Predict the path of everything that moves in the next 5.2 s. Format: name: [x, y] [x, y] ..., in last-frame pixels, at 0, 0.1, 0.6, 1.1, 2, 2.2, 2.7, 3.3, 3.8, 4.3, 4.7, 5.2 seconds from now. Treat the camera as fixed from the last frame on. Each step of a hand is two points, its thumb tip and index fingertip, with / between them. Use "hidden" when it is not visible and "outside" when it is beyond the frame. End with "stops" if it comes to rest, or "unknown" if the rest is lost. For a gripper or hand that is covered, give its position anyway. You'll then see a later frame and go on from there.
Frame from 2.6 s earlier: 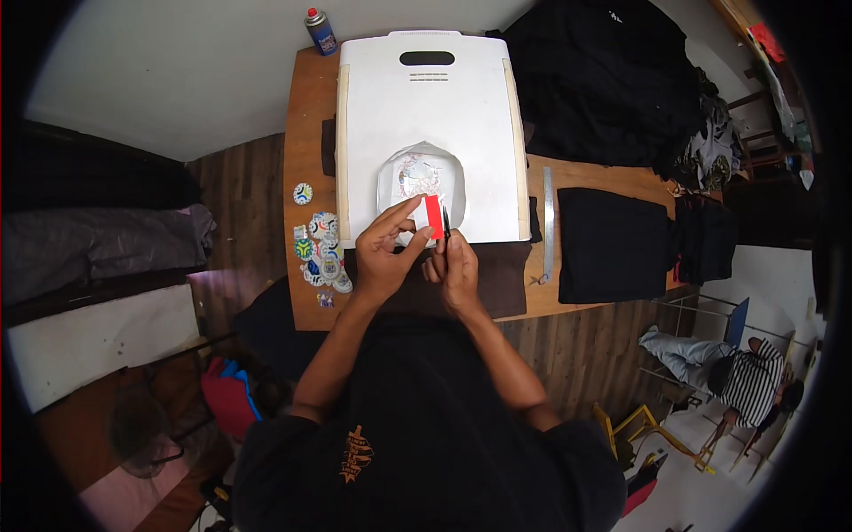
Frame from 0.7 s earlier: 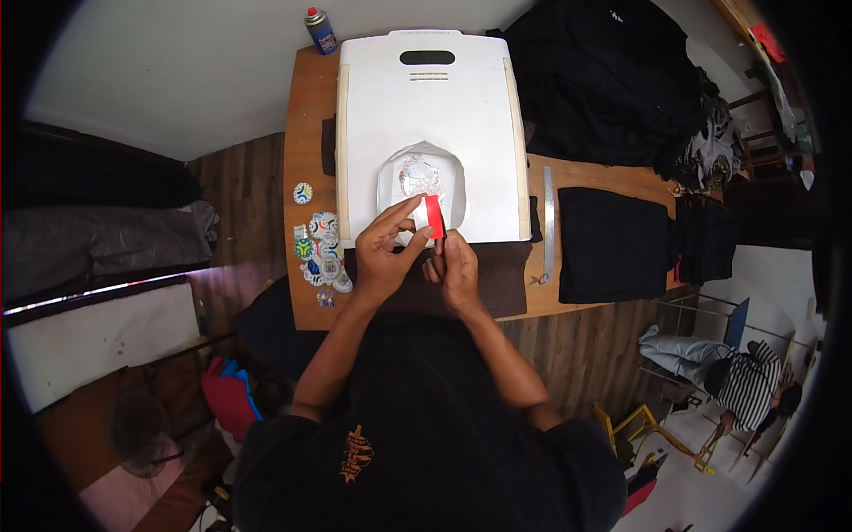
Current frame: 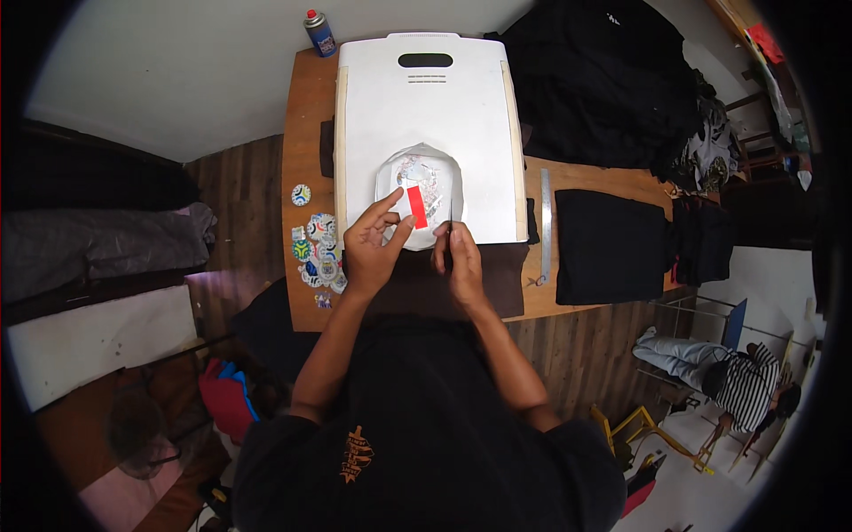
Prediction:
red and white patch: [410, 207] [412, 208] [418, 207] [368, 213] [327, 256] stops
black thread snips: [450, 229] [448, 225] [461, 204] [461, 198] [355, 263] [341, 269] stops
left hand: [407, 218]/[396, 184] [410, 217]/[399, 184] [422, 214]/[411, 182] [373, 218]/[361, 191] [350, 287]/[340, 274] [367, 297]/[359, 280] [395, 333]/[394, 324] [416, 300]/[414, 281] [387, 278]/[379, 260] [383, 353]/[381, 356] [377, 283]/[368, 273] [392, 339]/[385, 324]
right hand: [453, 223]/[432, 230] [451, 219]/[432, 222] [447, 193]/[439, 200] [468, 200]/[465, 191] [360, 270]/[362, 255] [383, 284]/[372, 267] [437, 275]/[425, 255] [429, 266]/[423, 257] [413, 313]/[408, 307] [407, 337]/[393, 329] [414, 330]/[407, 325] [437, 310]/[438, 298]

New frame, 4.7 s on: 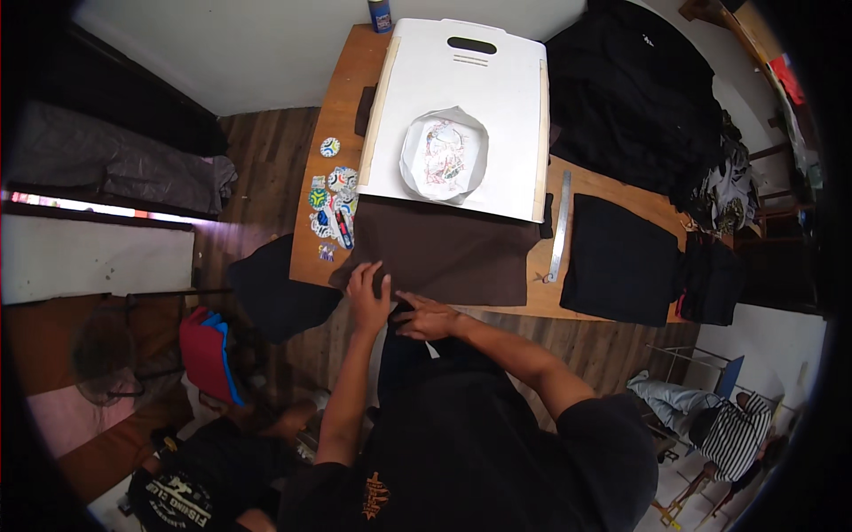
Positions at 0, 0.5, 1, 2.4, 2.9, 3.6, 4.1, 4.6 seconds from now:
white paper bowl of scraps: [443, 154] [443, 154] [443, 154] [443, 154] [443, 154] [445, 150] [350, 173] [348, 204]
left hand: [377, 273]/[371, 261] [380, 334]/[376, 318] [381, 288]/[378, 267] [362, 322]/[354, 304] [369, 325]/[366, 304] [390, 237]/[380, 214] [342, 209]/[327, 195] [335, 229]/[327, 222]
right hand: [404, 330]/[398, 323] [431, 315]/[435, 304] [454, 342]/[457, 327] [486, 335]/[483, 323] [493, 343]/[492, 330] [468, 191]/[476, 185] [398, 217]/[407, 201] [459, 263]/[457, 258]

